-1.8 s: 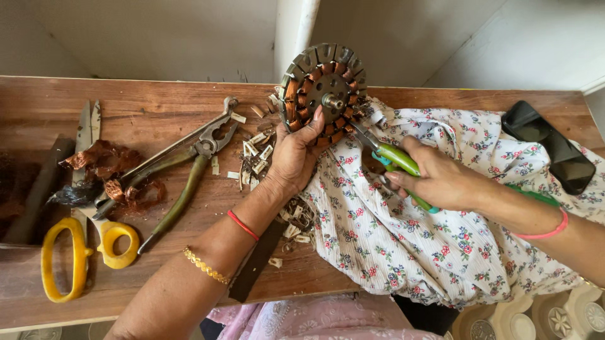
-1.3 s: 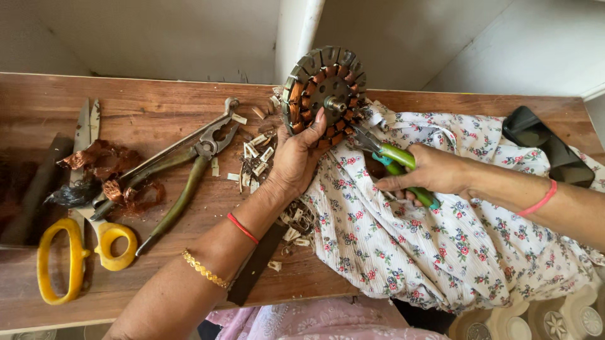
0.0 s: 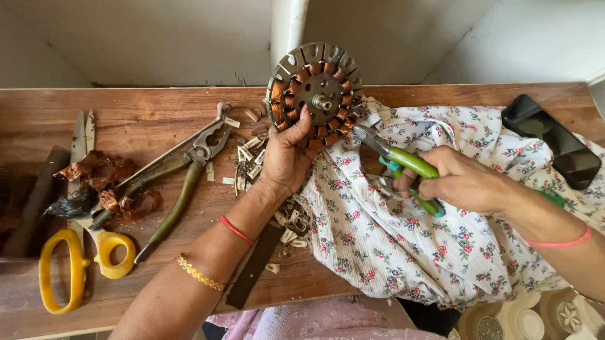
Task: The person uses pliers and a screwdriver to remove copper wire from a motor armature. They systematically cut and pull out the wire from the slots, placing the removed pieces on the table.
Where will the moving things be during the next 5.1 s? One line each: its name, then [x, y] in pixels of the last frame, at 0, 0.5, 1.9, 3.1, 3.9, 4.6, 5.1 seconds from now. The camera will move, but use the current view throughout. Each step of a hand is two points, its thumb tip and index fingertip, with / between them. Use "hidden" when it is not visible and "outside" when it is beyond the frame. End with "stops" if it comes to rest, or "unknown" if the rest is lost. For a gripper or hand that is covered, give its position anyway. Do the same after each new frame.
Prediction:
right hand: [425, 195]/[405, 193] [410, 193]/[403, 193] [378, 185]/[391, 187] [404, 188]/[393, 169] [401, 198]/[397, 197] [389, 185]/[394, 188] [381, 174]/[387, 184]

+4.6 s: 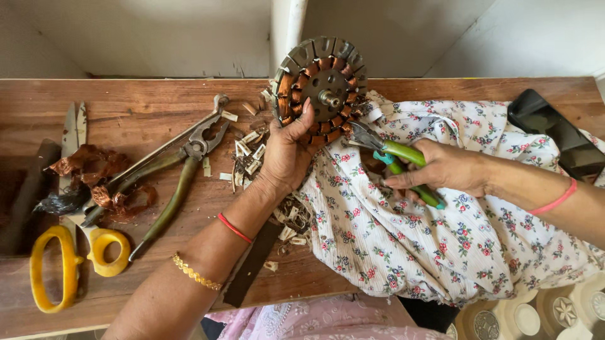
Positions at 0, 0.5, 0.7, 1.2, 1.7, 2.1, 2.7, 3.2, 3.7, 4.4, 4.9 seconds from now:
cutting pliers with bright green handles: [394, 158] [395, 157] [395, 158] [409, 171] [391, 149] [391, 144] [407, 163] [397, 166] [395, 162] stops
right hand: [393, 185]/[398, 187] [386, 174]/[392, 183] [392, 168]/[391, 178] [406, 189]/[427, 194] [386, 163]/[405, 138] [398, 176]/[409, 153] [417, 199]/[398, 183] [407, 198]/[392, 187] [402, 191]/[394, 183] [408, 187]/[405, 181] [393, 190]/[412, 167]

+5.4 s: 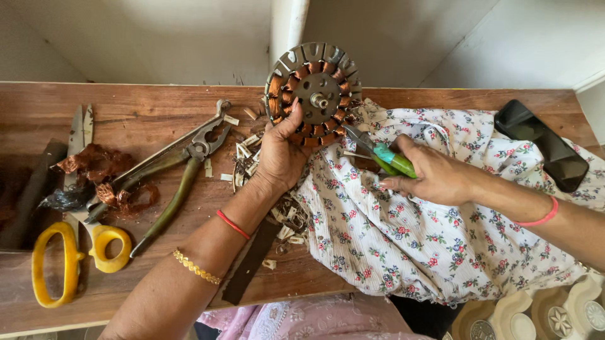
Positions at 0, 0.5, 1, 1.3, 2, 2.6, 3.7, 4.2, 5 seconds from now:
left hand: [296, 103]/[313, 93] [298, 103]/[313, 94] [294, 101]/[310, 92] [299, 103]/[317, 93] [299, 102]/[319, 94] [301, 105]/[310, 93] [304, 106]/[298, 102] [303, 108]/[299, 101] [301, 103]/[314, 92]
right hand: [382, 186]/[398, 164] [381, 199]/[395, 187] [386, 185]/[404, 183] [405, 186]/[395, 169] [411, 199]/[398, 195] [409, 193]/[399, 193] [381, 190]/[395, 191] [372, 188]/[392, 188] [403, 198]/[395, 193]

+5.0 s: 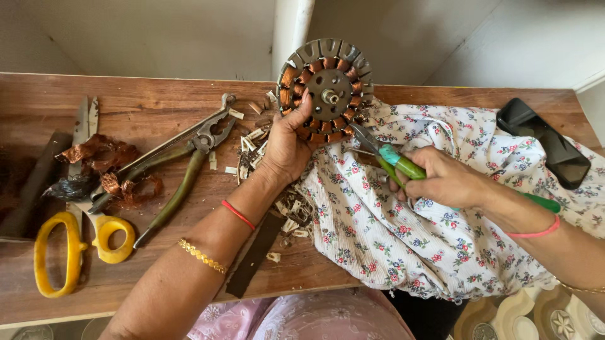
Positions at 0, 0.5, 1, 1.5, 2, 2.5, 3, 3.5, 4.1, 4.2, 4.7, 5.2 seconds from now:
cutting pliers with bright green handles: [391, 161] [391, 156] [391, 152] [389, 153] [393, 155] [395, 159] [397, 161] [427, 143] [416, 142] [417, 139] [404, 136] [404, 139]
left hand: [308, 96]/[320, 87] [306, 96]/[319, 83] [305, 93]/[313, 84] [304, 97]/[314, 86] [304, 96]/[319, 89] [300, 93]/[326, 93] [296, 90]/[325, 94] [289, 85]/[316, 80] [293, 86]/[319, 81] [292, 85]/[319, 82] [295, 87]/[321, 83] [299, 88]/[321, 89]
right hand: [407, 193]/[399, 189] [400, 184]/[396, 180] [386, 173]/[410, 148] [377, 187]/[403, 185] [382, 175]/[410, 181] [398, 179]/[391, 188] [404, 180]/[386, 187] [421, 168]/[427, 140] [433, 154]/[435, 134] [432, 153]/[436, 133] [417, 145]/[423, 129] [414, 173]/[421, 138]

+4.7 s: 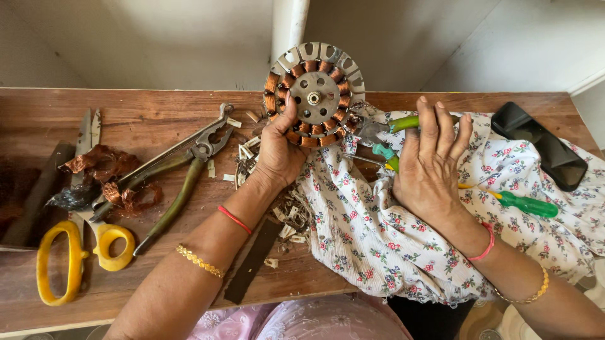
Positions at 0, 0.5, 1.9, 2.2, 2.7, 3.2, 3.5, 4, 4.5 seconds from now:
cutting pliers with bright green handles: [396, 140] [396, 143] [397, 142] [390, 140] [387, 148] [392, 149] [386, 167] [373, 162] [379, 162]
left hand: [288, 96]/[314, 91] [291, 97]/[313, 97] [283, 97]/[307, 92] [288, 98]/[309, 94] [289, 99]/[303, 94] [283, 96]/[315, 93] [282, 98]/[314, 94] [286, 98]/[317, 94] [301, 106]/[312, 99]
right hand: [409, 148]/[414, 133] [407, 176]/[412, 142] [408, 165]/[416, 136] [401, 152]/[410, 132] [389, 178]/[403, 150] [401, 184]/[411, 154] [393, 203]/[403, 169] [378, 195]/[387, 168] [389, 187]/[391, 165]

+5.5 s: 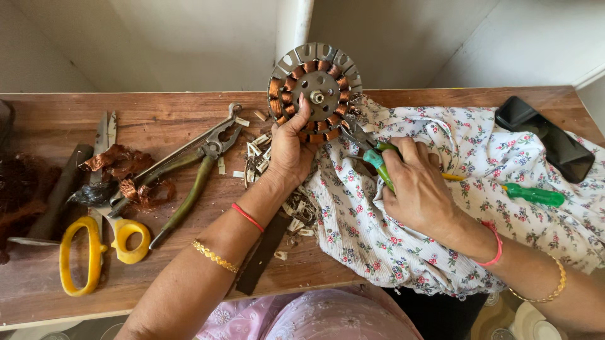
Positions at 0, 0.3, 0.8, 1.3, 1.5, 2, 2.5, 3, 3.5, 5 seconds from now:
round motor armature with copper coils: [315, 93] [311, 94] [312, 94] [348, 106] [360, 113] [352, 114] [346, 115] [351, 112] [355, 108] [340, 108]
cutting pliers with bright green handles: [381, 156] [383, 151] [409, 155] [434, 165] [434, 165] [434, 165] [434, 165] [417, 136] [409, 145] [422, 149]
left hand: [304, 99]/[312, 93] [303, 101]/[310, 93] [295, 95]/[316, 87] [316, 90]/[344, 75] [310, 89]/[358, 91] [293, 90]/[361, 111] [285, 96]/[355, 119] [323, 116]/[302, 140] [349, 125]/[339, 95] [338, 126]/[332, 104]
right hand: [390, 189]/[389, 155] [401, 165]/[393, 150] [430, 183]/[419, 153] [402, 120]/[404, 75] [410, 116]/[398, 87] [382, 119]/[387, 103] [373, 122]/[375, 96] [393, 148]/[414, 109] [410, 178]/[416, 136] [456, 160]/[427, 142]

